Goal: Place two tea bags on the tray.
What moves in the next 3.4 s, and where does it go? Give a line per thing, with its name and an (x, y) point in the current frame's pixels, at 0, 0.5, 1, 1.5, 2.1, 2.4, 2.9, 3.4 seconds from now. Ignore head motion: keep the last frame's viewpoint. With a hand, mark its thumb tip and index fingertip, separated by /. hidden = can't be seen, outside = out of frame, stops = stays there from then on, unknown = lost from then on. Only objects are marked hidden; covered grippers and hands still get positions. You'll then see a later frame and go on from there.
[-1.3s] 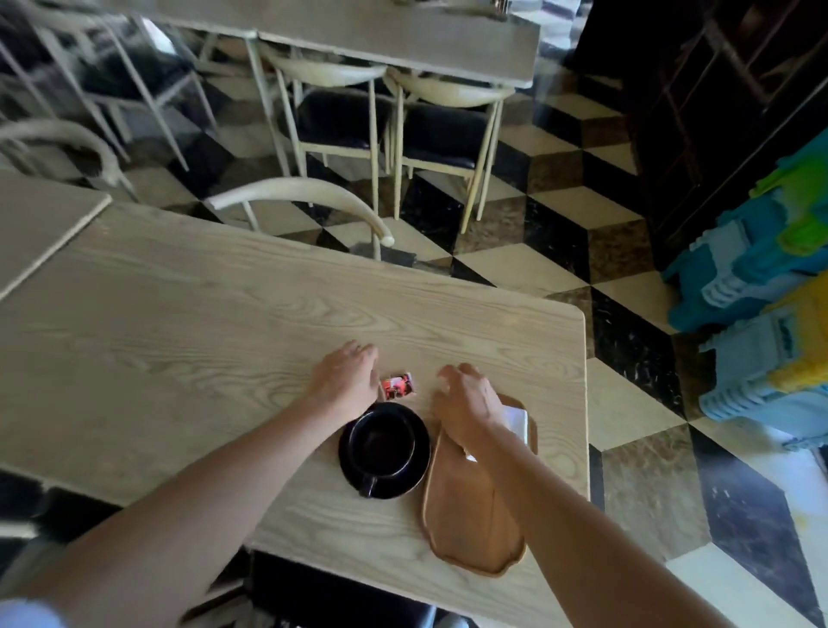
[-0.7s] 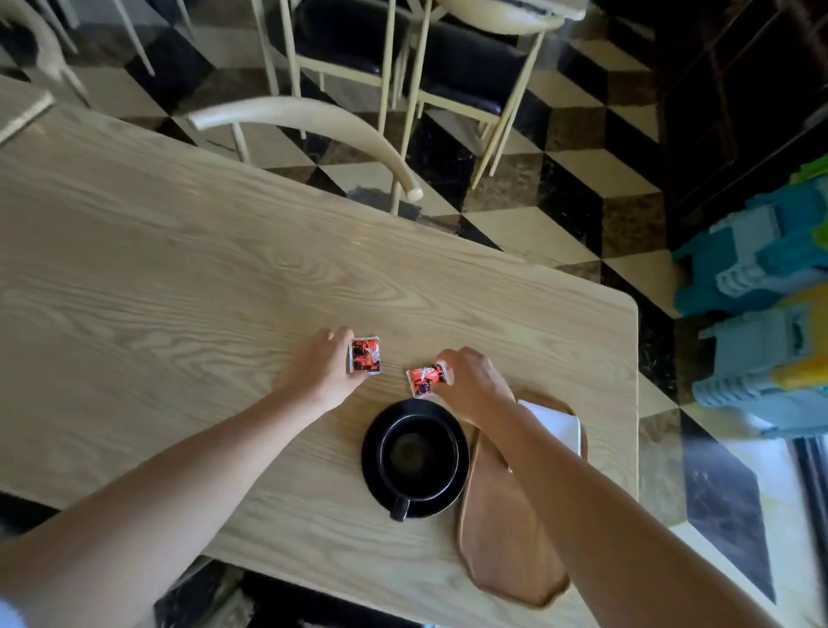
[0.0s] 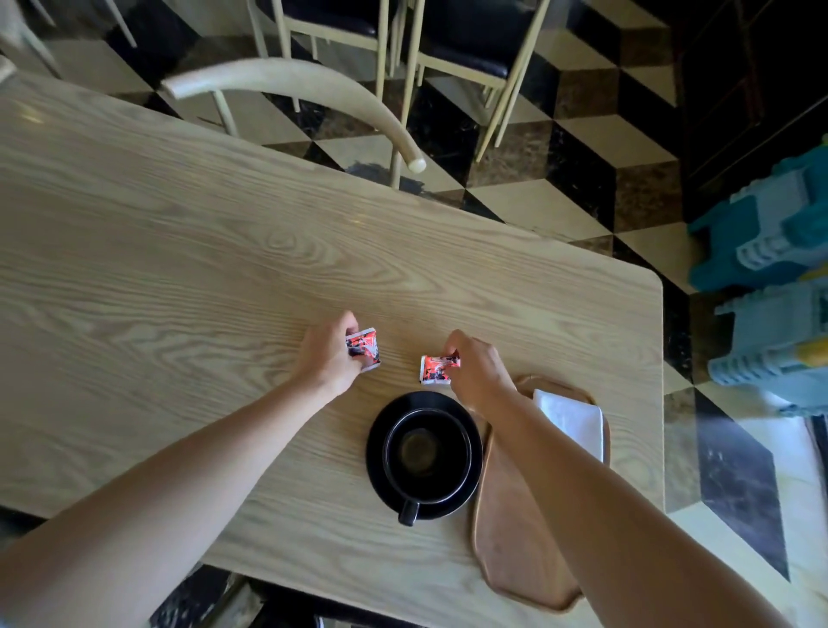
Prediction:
red and black tea bag: (364, 348) (381, 381) (254, 603) outside outside (549, 621) (520, 540) (519, 534)
red and black tea bag: (437, 369) (428, 357) (287, 565) outside outside outside (586, 573) (562, 546)
left hand: (370, 364)/(354, 344) (384, 379)/(399, 371) outside/(336, 569) outside outside outside/(549, 609) (517, 549)/(510, 522) (513, 527)/(509, 510)
right hand: (457, 366)/(446, 353) (429, 346)/(431, 343) (275, 533)/(283, 482) outside outside outside (588, 592)/(595, 561) (579, 555)/(589, 535)

